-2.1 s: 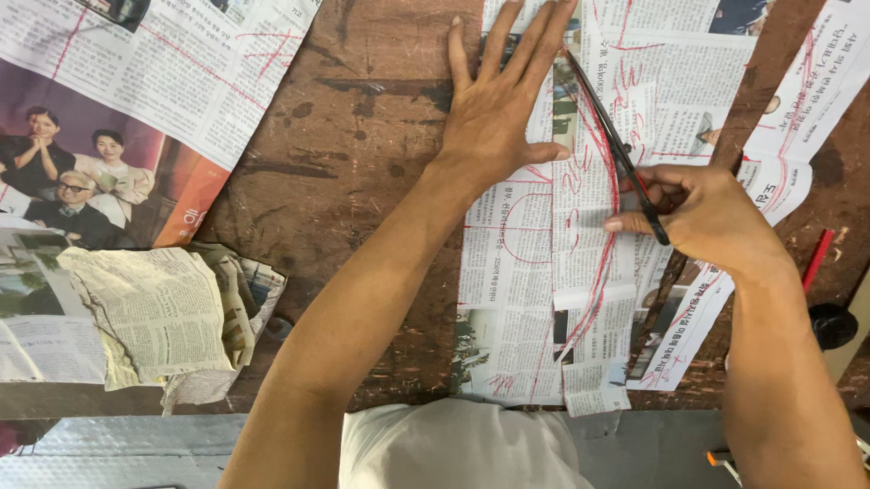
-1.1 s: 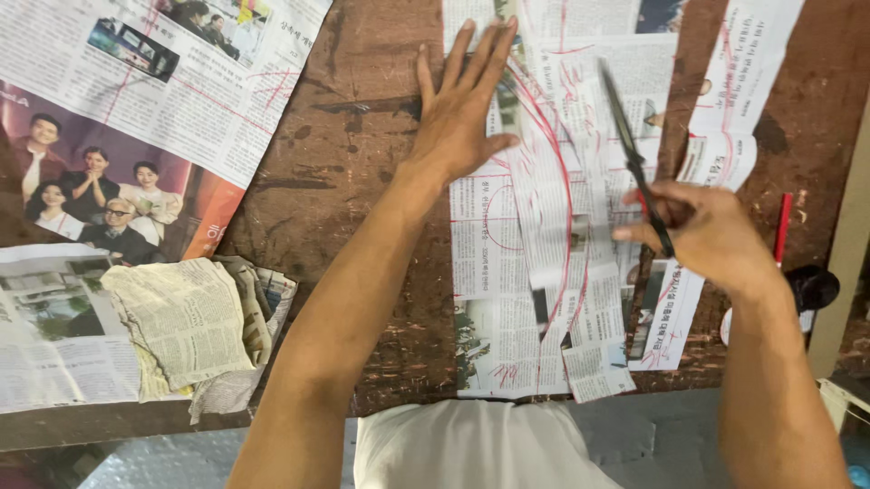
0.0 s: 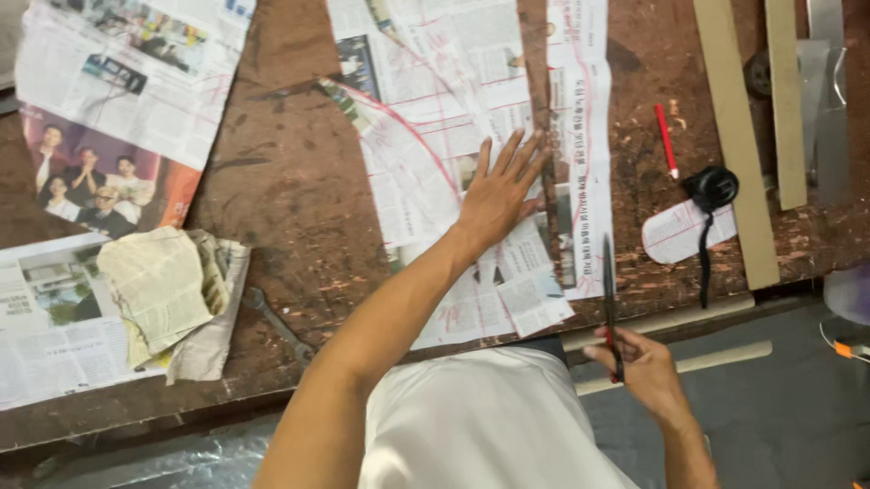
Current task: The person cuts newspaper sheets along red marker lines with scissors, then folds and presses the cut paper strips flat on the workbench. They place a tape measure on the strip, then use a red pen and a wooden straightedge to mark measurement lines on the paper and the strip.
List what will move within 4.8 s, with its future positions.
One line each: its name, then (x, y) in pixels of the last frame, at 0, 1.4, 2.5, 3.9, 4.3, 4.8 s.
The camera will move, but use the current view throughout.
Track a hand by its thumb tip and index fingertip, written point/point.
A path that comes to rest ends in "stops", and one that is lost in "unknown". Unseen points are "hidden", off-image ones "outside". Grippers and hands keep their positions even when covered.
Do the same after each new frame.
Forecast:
red and black handled scissors: (610, 319) (542, 329) (550, 359) (540, 304) stops
left hand: (540, 207)/(547, 149) (568, 218)/(573, 149) (568, 214)/(570, 143) (562, 227)/(570, 138) stops
right hand: (592, 352)/(597, 336) (533, 352)/(514, 338) (548, 391)/(517, 367) (507, 326)/(518, 318) stops

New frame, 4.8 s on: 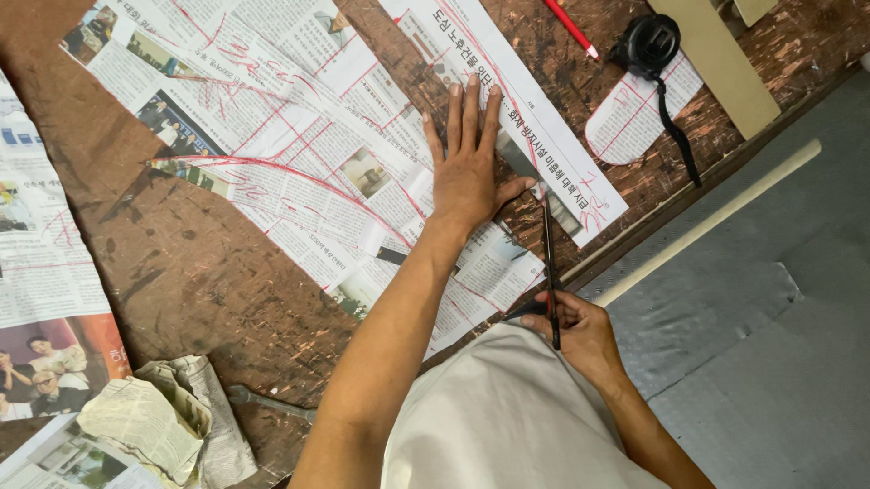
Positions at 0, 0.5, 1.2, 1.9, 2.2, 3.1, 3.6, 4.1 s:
red and black handled scissors: (551, 278) (548, 276) (548, 269) (549, 258) (550, 251) (554, 222) (554, 207) (553, 188)
left hand: (536, 191)/(494, 89) (533, 190)/(490, 89) (530, 188)/(485, 85) (527, 187)/(483, 82) (527, 186)/(485, 81) (530, 188)/(488, 81) (529, 187)/(477, 79) (530, 186)/(478, 79)
right hand: (524, 321)/(536, 302) (522, 320)/(535, 303) (523, 316)/(536, 299) (524, 304)/(535, 285) (525, 298)/(536, 277) (531, 273)/(544, 256) (534, 259)/(546, 238) (537, 244)/(548, 224)

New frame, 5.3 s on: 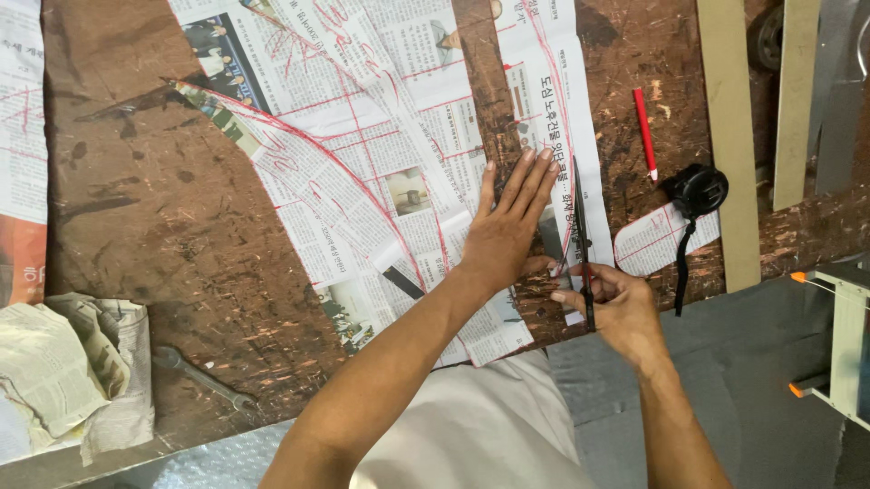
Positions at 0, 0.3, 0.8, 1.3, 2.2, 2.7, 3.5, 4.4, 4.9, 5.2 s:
red and black handled scissors: (583, 244) (585, 228) (586, 212) (584, 194) (585, 173) (584, 147) (581, 110) (578, 79) (573, 50) (575, 46)
left hand: (550, 275)/(552, 167) (553, 273)/(553, 165) (550, 275)/(553, 169) (548, 272)/(550, 172) (532, 142)/(534, 25) (536, 142)/(538, 24) (542, 140)/(517, 18) (516, 77)/outside (517, 74)/outside (517, 75)/outside
right hand: (558, 296)/(570, 274) (562, 285)/(573, 264) (563, 267)/(574, 248) (564, 251)/(577, 232) (564, 235)/(575, 212) (563, 211)/(576, 189) (564, 177)/(578, 154) (572, 149)/(578, 125) (571, 130)/(580, 102) (576, 124)/(583, 98)

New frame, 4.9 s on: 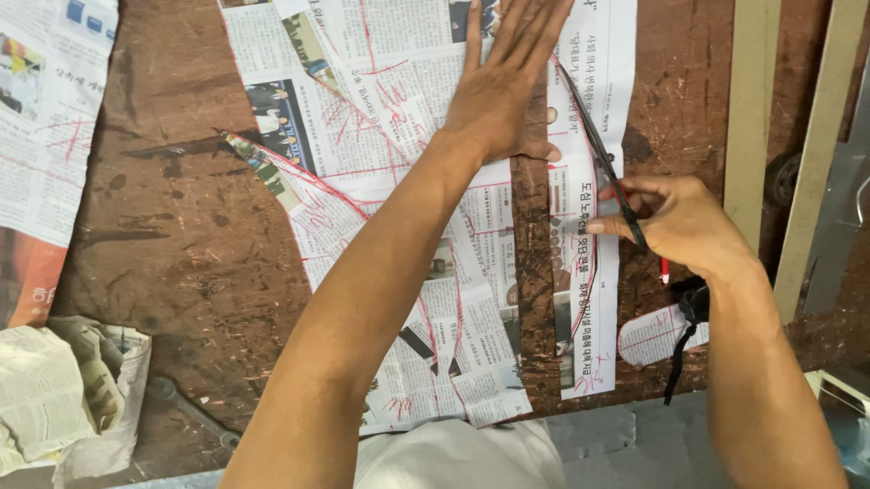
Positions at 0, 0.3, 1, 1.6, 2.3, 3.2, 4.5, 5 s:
red and black handled scissors: (605, 159) (607, 156) (603, 145) (725, 120) (712, 120) stops
pointed curved newspaper offcut: (330, 217) (330, 217) (330, 217) (330, 217) (365, 227) (512, 276) hidden hidden
curved newspaper offcut with headline: (571, 204) (571, 204) (571, 204) (571, 204) (540, 203) (494, 306) hidden hidden
left hand: (547, 168)/(566, 1) (549, 171)/outside (553, 172)/outside (461, 226)/(458, 181) (393, 304)/(351, 279) (522, 358)/(511, 336) (817, 208)/(790, 177) (525, 339)/(508, 329)
right hand: (594, 232)/(604, 203) (599, 228)/(607, 201) (602, 217)/(605, 191) (719, 184)/(764, 144) (558, 306)/(564, 284) (534, 406)/(535, 356) outside unknown

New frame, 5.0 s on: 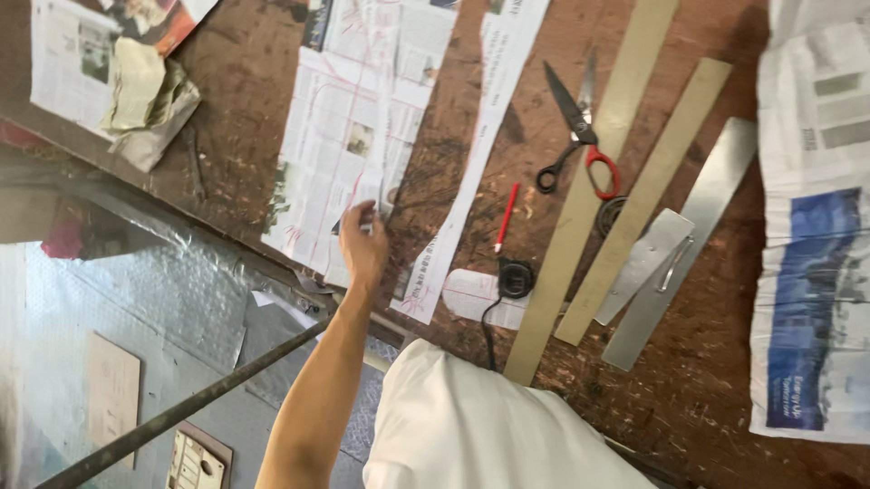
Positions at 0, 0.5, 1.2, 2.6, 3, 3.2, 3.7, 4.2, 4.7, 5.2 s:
rectangular newspaper pattern with red oval: (347, 115) (347, 115) (347, 115) (347, 115) (375, 112) (386, 123) (378, 142) (314, 175) (285, 149) (305, 140)
narrow curved newspaper pattern strip: (381, 136) (375, 142) (386, 136) (410, 137) hidden hidden hidden hidden hidden hidden
white newspaper strip with headline: (476, 163) (476, 163) (474, 146) (451, 61) hidden hidden hidden hidden hidden hidden
left hand: (376, 215)/(371, 202) (385, 173)/(355, 140) (382, 157)/(383, 149) (343, 107)/(337, 84) (290, 199)/(270, 184) (297, 244)/(242, 250) (297, 267)/(286, 263) (218, 263)/(212, 270) (144, 189)/(153, 188) (119, 140)/(112, 119)

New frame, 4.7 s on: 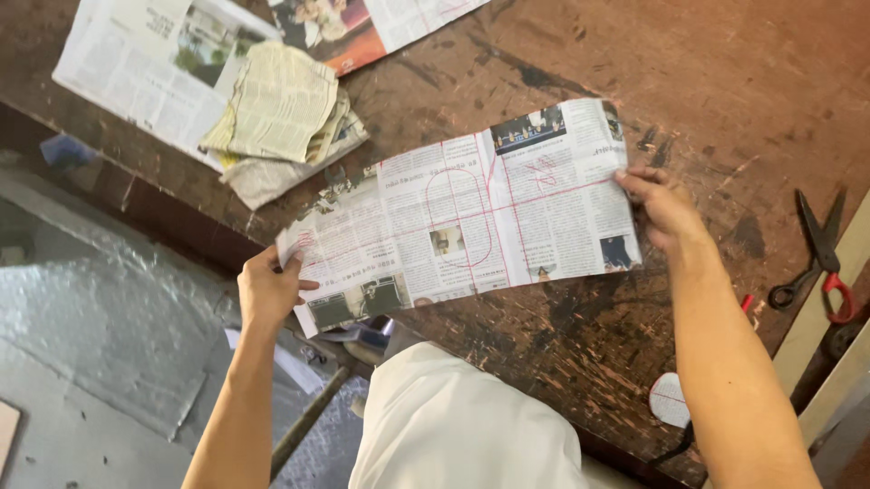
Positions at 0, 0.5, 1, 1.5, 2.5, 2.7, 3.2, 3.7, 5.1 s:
rectangular newspaper pattern with red oval: (459, 217) (521, 219) (492, 292) (497, 266) (494, 262) (490, 263) (491, 262) (512, 270) (517, 270)
left hand: (300, 253)/(302, 248) (309, 193)/(309, 166) (319, 250)/(335, 240) (323, 236)/(320, 232) (328, 237)/(318, 231) (326, 236)/(316, 231) (326, 236)/(316, 233) (337, 229)/(318, 232) (331, 236)/(350, 202)
right hand: (619, 177)/(623, 172) (776, 250)/(783, 240) (668, 376)/(667, 362) (654, 341)/(666, 352) (603, 313)/(664, 300) (603, 312)/(665, 299) (601, 312)/(662, 300) (592, 312)/(656, 290) (583, 310)/(651, 290)

